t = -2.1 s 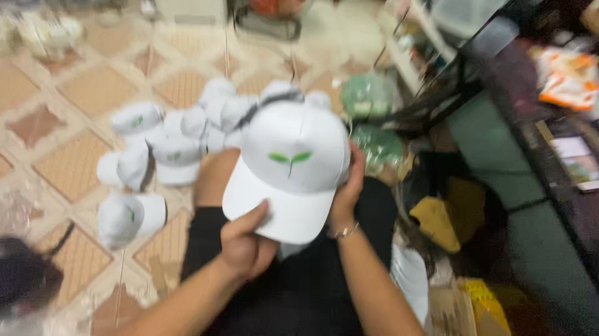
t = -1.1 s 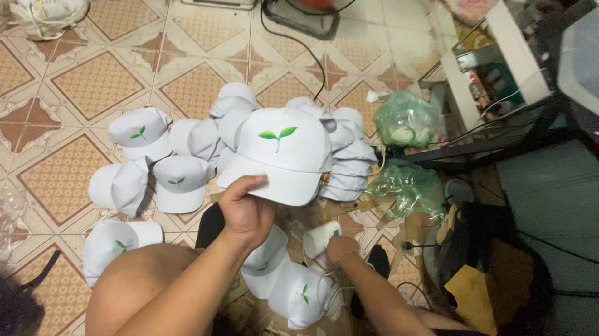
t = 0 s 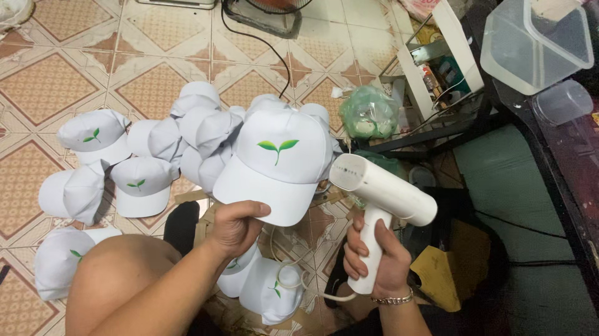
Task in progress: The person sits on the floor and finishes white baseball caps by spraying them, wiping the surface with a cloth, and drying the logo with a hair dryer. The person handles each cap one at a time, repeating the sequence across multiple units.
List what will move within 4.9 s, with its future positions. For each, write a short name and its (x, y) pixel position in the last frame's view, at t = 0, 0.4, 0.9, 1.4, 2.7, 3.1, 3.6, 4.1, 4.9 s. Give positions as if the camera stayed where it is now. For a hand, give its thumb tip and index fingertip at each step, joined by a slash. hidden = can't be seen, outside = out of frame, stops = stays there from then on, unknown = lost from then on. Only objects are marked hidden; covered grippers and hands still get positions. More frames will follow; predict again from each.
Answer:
white cap with green sprout logo: (275, 164) (273, 164) (273, 165) (274, 171) (268, 172) (268, 171) (265, 171) (280, 177) (292, 194)
white handheld steamer: (384, 194) (381, 195) (381, 194) (363, 191) (354, 191) (345, 196) (329, 204) (394, 183) (382, 175)
left hand: (261, 209)/(269, 175) (264, 211)/(272, 180) (264, 211)/(272, 181) (269, 221)/(280, 196) (261, 216)/(271, 206) (271, 217)/(277, 199) (272, 218)/(278, 201) (266, 221)/(277, 187) (264, 235)/(287, 201)
right hand: (382, 220)/(359, 227) (387, 223)/(361, 232) (371, 219)/(352, 225) (344, 215)/(343, 221) (332, 218)/(334, 224) (323, 221)/(323, 228) (319, 227)/(322, 223) (337, 207)/(351, 206) (319, 206)/(354, 190)

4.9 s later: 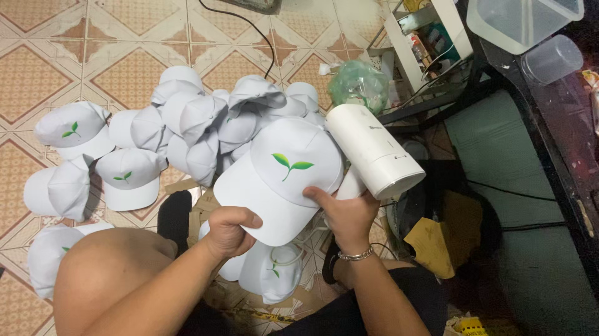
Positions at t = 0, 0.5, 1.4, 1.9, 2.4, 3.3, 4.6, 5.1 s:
white cap with green sprout logo: (281, 177) (257, 162) (257, 164) (260, 162) (252, 166) (256, 170) (254, 179) (255, 177)
white handheld steamer: (373, 154) (384, 159) (354, 170) (362, 166) (344, 178) (353, 169) (352, 178) (355, 171)
left hand: (254, 221)/(277, 185) (240, 207)/(250, 183) (242, 209)/(250, 192) (244, 212)/(253, 199) (235, 213)/(249, 186) (245, 216)/(250, 211) (229, 219)/(240, 211) (235, 221)/(239, 220)
right hand: (309, 189)/(345, 171) (364, 178)/(363, 174) (358, 195)/(348, 191) (371, 192)/(356, 189) (360, 195)/(350, 198) (365, 192)/(351, 202) (378, 192)/(358, 199) (371, 190)/(360, 201)

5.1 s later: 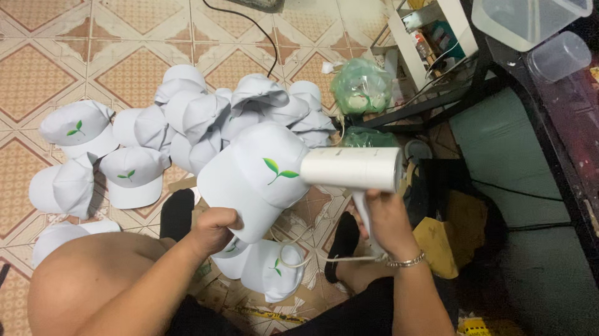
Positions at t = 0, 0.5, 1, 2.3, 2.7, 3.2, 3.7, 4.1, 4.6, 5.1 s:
white cap with green sprout logo: (254, 177) (249, 175) (243, 171) (243, 166) (245, 168) (247, 168) (246, 169) (245, 169) (266, 169) (273, 168)
white handheld steamer: (353, 171) (343, 174) (314, 188) (324, 180) (318, 183) (325, 177) (326, 177) (317, 183) (343, 172) (329, 185)
left hand: (234, 222)/(238, 221) (235, 216)/(249, 196) (234, 206)/(240, 171) (236, 203)/(242, 174) (246, 204)/(254, 191) (250, 208)/(256, 199) (252, 207)/(259, 204) (253, 207)/(261, 204) (267, 223)/(274, 193) (258, 227)/(282, 189)
right hand: (369, 190)/(359, 202) (350, 193)/(342, 207) (318, 203)/(321, 205) (324, 203)/(325, 210) (323, 202)/(325, 207) (324, 199)/(326, 216) (328, 198)/(325, 211) (322, 204)/(325, 206) (343, 194)/(345, 207) (330, 208)/(335, 205)

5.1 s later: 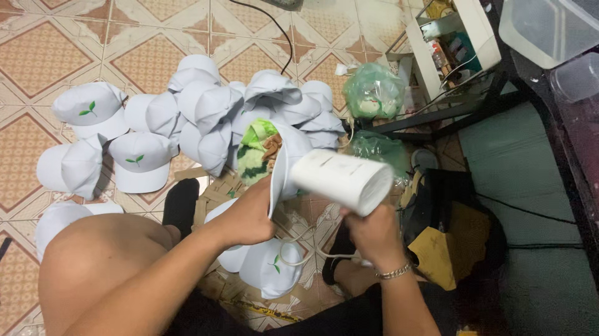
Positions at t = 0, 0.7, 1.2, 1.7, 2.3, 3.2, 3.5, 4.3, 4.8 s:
white cap with green sprout logo: (289, 161) (296, 168) (297, 164) (294, 171) (291, 166) (281, 161) (283, 161) (328, 173) (319, 179)
white handheld steamer: (342, 182) (345, 188) (331, 205) (345, 179) (347, 172) (371, 156) (368, 158) (403, 158) (395, 157)
green patterned plush stuffing: (258, 151) (268, 157) (269, 157) (266, 155) (264, 152) (258, 130) (259, 130) (300, 148) (293, 151)
left hand: (270, 217)/(296, 181) (264, 222)/(291, 198) (262, 221)/(295, 193) (260, 220)/(290, 196) (265, 221)/(290, 183) (256, 223)/(271, 193) (259, 222)/(274, 183) (297, 250)/(315, 178) (295, 217)/(301, 195)
right hand: (341, 205)/(346, 203) (347, 214)/(349, 204) (344, 220)/(348, 210) (348, 210)/(348, 200) (361, 184)/(359, 190) (384, 172)/(369, 188) (386, 173)/(367, 187) (418, 184)/(372, 183) (412, 178)/(360, 182)

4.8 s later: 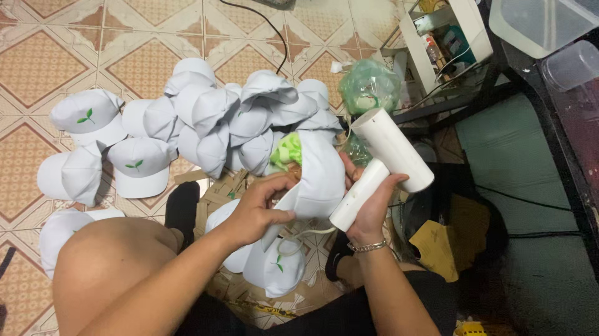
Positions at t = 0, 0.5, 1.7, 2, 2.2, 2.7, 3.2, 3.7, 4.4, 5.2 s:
white cap with green sprout logo: (314, 179) (306, 171) (266, 133) (266, 132) (268, 131) (267, 129) (270, 130) (268, 133) (270, 134) (312, 165)
white handheld steamer: (389, 154) (365, 156) (336, 165) (332, 169) (330, 171) (334, 168) (333, 168) (332, 166) (337, 164) (376, 149)
green patterned plush stuffing: (287, 152) (272, 151) (232, 134) (233, 133) (235, 133) (232, 133) (234, 135) (233, 139) (235, 138) (275, 149)
left hand: (292, 218)/(297, 196) (298, 198)/(299, 177) (282, 174)/(280, 153) (283, 175)/(280, 153) (282, 176)/(280, 151) (284, 178)/(279, 151) (283, 177)/(278, 150) (284, 178)/(279, 153) (283, 178)/(279, 153) (299, 200)/(306, 174)
right hand: (407, 175)/(356, 180) (308, 184)/(342, 164) (323, 187)/(319, 194) (321, 191)/(318, 193) (321, 190)/(318, 191) (321, 188)/(318, 196) (322, 187)/(319, 188) (320, 187)/(318, 194) (323, 184)/(323, 186) (314, 177)/(347, 160)

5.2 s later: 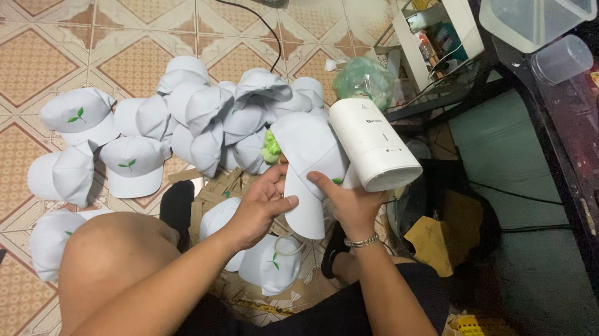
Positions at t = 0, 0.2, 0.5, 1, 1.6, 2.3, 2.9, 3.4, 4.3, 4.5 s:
white cap with green sprout logo: (309, 163) (307, 163) (316, 149) (283, 133) (275, 120) (283, 126) (286, 134) (286, 131) (289, 144) (289, 140)
white handheld steamer: (373, 147) (372, 150) (407, 150) (365, 161) (328, 177) (336, 170) (349, 161) (333, 176) (347, 167) (334, 181)
green patterned plush stuffing: (271, 147) (271, 148) (273, 135) (241, 126) (238, 117) (249, 118) (252, 119) (252, 124) (257, 127) (258, 128)
left hand: (296, 199)/(303, 172) (297, 200)/(303, 174) (294, 202)/(301, 175) (268, 157)/(270, 164) (268, 159)/(266, 169) (273, 168)/(273, 170) (273, 171)/(274, 172) stops
right hand: (311, 175)/(344, 158) (318, 174)/(346, 158) (361, 164)/(367, 165) (343, 185)/(341, 178) (324, 198)/(327, 187) (326, 189)/(327, 183) (333, 189)/(338, 184) (327, 196)/(330, 188) (336, 193)/(339, 186) (330, 199)/(338, 179)

